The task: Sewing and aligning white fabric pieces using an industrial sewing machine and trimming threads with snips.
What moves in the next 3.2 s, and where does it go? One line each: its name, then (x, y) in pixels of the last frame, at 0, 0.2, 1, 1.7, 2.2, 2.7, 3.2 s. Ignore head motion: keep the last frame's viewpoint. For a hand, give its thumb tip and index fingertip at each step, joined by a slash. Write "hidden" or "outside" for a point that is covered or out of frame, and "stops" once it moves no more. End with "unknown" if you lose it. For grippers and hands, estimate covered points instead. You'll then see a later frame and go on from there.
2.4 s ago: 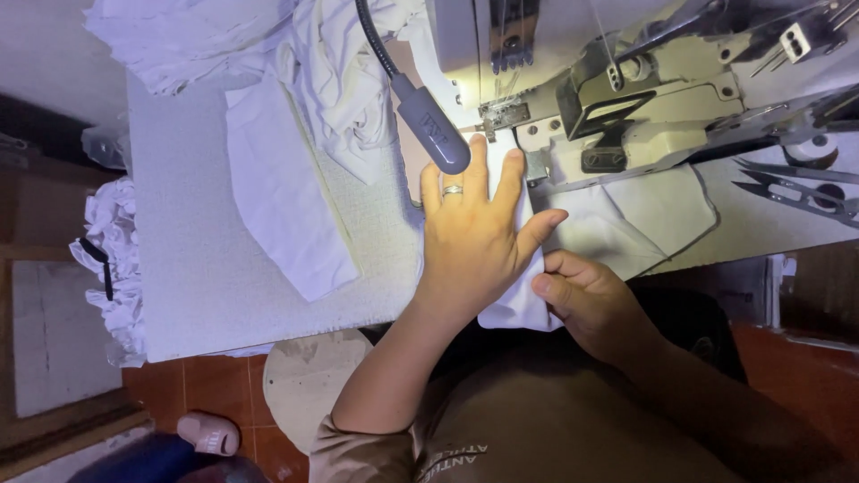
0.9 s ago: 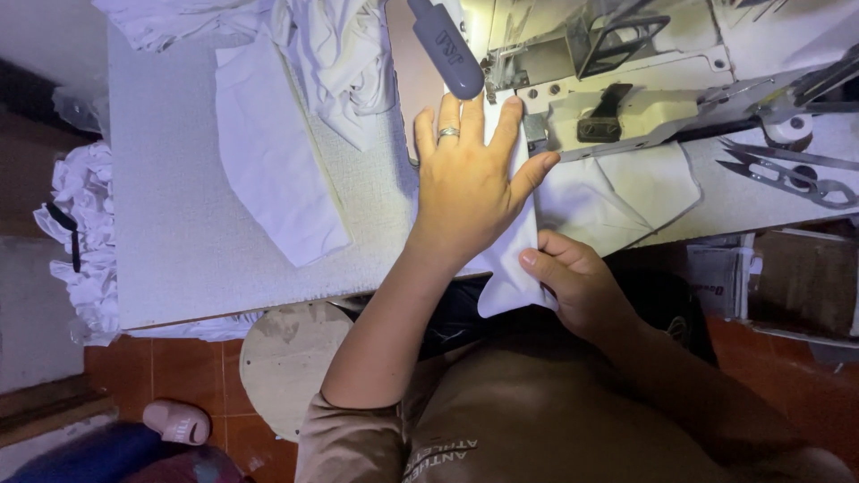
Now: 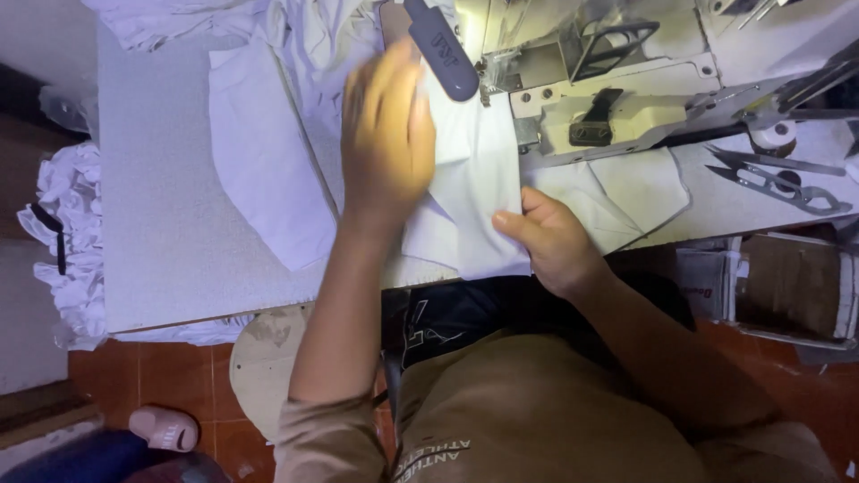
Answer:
white fabric piece: (472, 174) (482, 179) (480, 206) (473, 222) (489, 227) (474, 134) (482, 104)
left hand: (427, 105)/(431, 65) (496, 288)/(493, 234) (510, 330)/(514, 312) (502, 370)/(508, 355) (482, 184)/(458, 173) (440, 94)/(434, 70) (484, 126)/(473, 113)
right hand: (492, 214)/(495, 215) (499, 266)/(496, 269) (523, 323)/(519, 346) (504, 344)/(508, 322) (519, 371)/(507, 358) (528, 235)/(506, 230) (512, 163)/(506, 165)

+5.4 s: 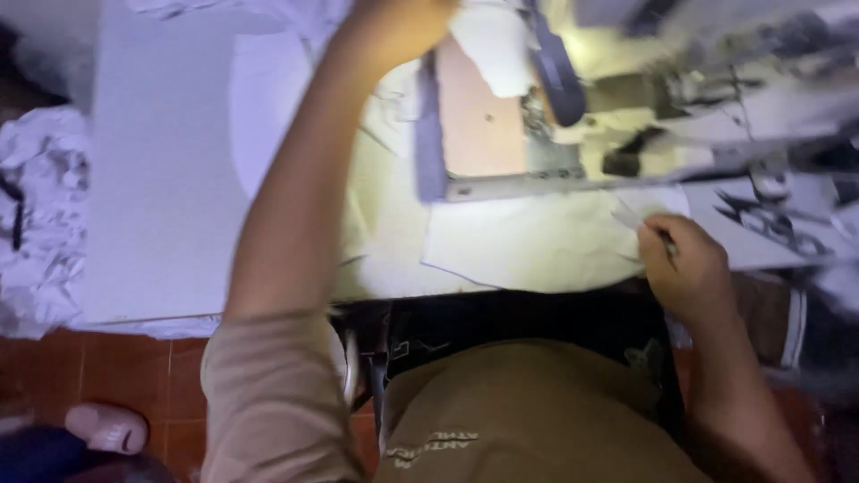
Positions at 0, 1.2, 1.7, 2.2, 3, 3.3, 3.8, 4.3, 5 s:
white fabric piece: (625, 235) (549, 243) (553, 234) (565, 235) (510, 277) (453, 261) (546, 233) (580, 227) (562, 219)
left hand: (425, 6)/(416, 16) (533, 255)/(534, 251) (453, 238)/(454, 232) (547, 247)/(556, 247) (517, 271)/(494, 290) (421, 192)/(421, 210) (440, 190)/(425, 219) (484, 257)/(489, 259) (456, 248)/(453, 262)
right hand: (648, 233)/(644, 230) (588, 249)/(574, 252) (651, 224)/(652, 211) (637, 223)/(629, 229) (526, 270)/(483, 211) (552, 319)/(526, 316) (666, 231)/(660, 241) (671, 258)/(661, 242) (584, 246)/(585, 252)

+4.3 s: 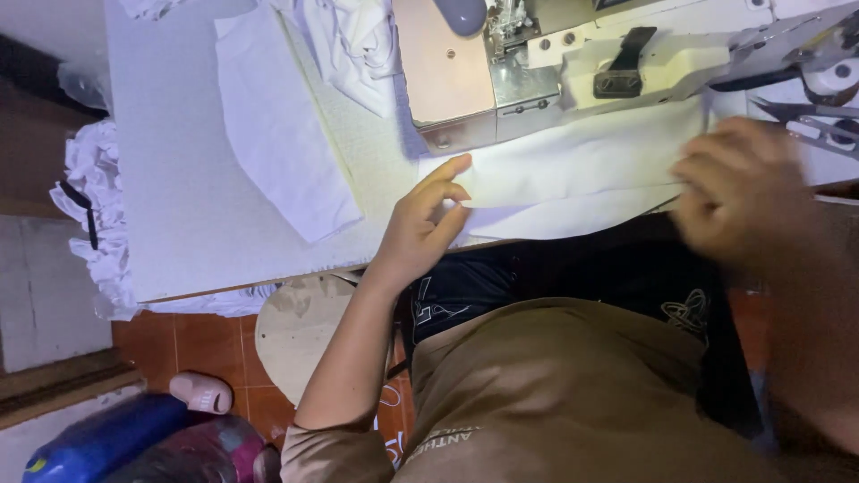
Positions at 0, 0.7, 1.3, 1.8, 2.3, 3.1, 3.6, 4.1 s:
white fabric piece: (584, 164) (550, 155) (542, 164) (484, 188) (502, 174) (510, 161) (521, 156) (519, 171)
left hand: (461, 205)/(467, 206) (436, 200)/(438, 215) (433, 199)/(445, 198) (399, 142)/(401, 156) (484, 86)/(494, 81) (556, 102)/(504, 48) (568, 89)/(521, 46) (565, 97)/(518, 45)
right hand: (681, 183)/(672, 167) (579, 182)/(582, 189) (588, 173)/(584, 179) (543, 195)/(537, 198) (521, 219)/(516, 230) (531, 200)/(514, 207) (540, 190)/(528, 199) (534, 204)/(537, 211)

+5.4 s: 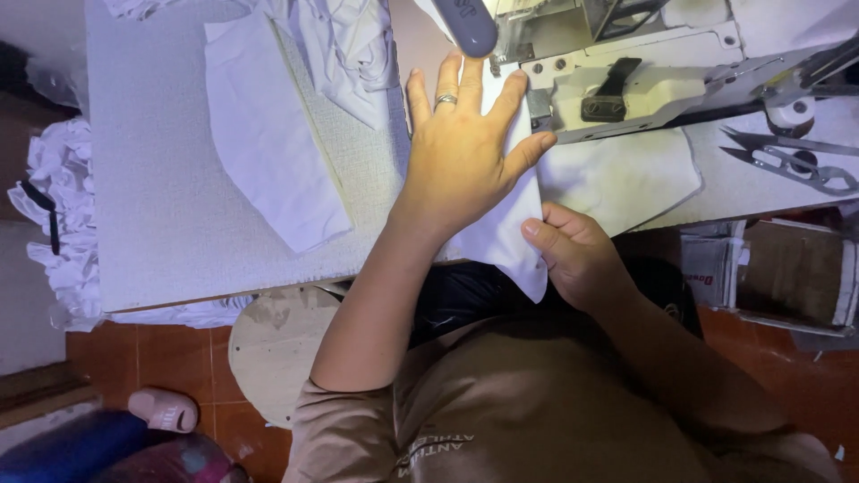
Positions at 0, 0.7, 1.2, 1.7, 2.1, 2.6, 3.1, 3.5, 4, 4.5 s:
white fabric piece: (503, 195) (474, 148) (487, 169) (494, 204) (488, 212) (489, 228) (505, 233) (487, 149) (464, 81) (461, 75)
left hand: (552, 137)/(520, 75) (436, 52)/(441, 17) (497, 279)/(510, 237) (520, 317)/(525, 289) (513, 346)/(517, 323) (521, 375)/(518, 357) (485, 152)/(463, 148) (455, 78)/(436, 76) (477, 89)/(470, 101) (473, 71)/(466, 54)
right hand: (527, 225)/(531, 246) (507, 188)/(492, 181) (525, 276)/(516, 283) (533, 313)/(530, 328) (531, 320)/(525, 337) (512, 333)/(509, 308) (531, 369)/(514, 342) (541, 247)/(515, 239) (528, 146)/(503, 147) (522, 114)/(516, 122)

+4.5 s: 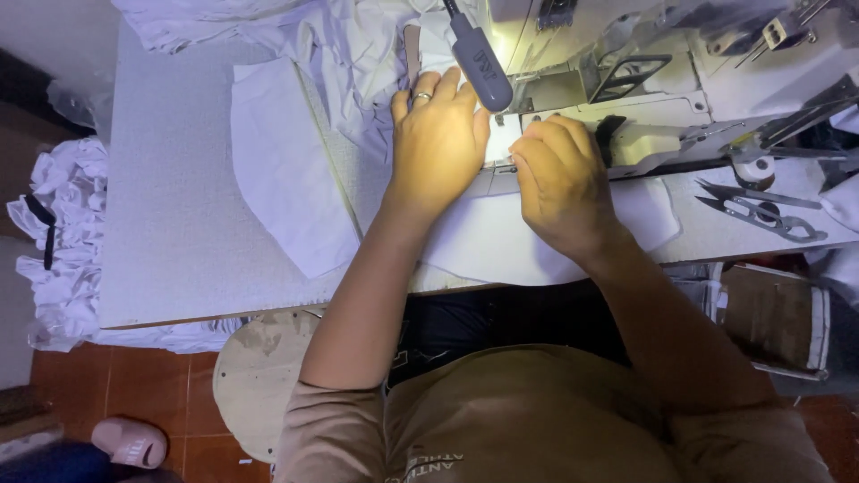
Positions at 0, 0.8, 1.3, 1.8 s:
white fabric piece: (476, 114) (444, 62) (462, 43) (451, 70)
left hand: (479, 113)/(473, 98) (459, 31)/(452, 35) (469, 10)/(454, 8) unknown
right hand: (525, 151)/(519, 157) (575, 226)/(573, 213) (562, 221)/(566, 213) (468, 256)/(469, 254)

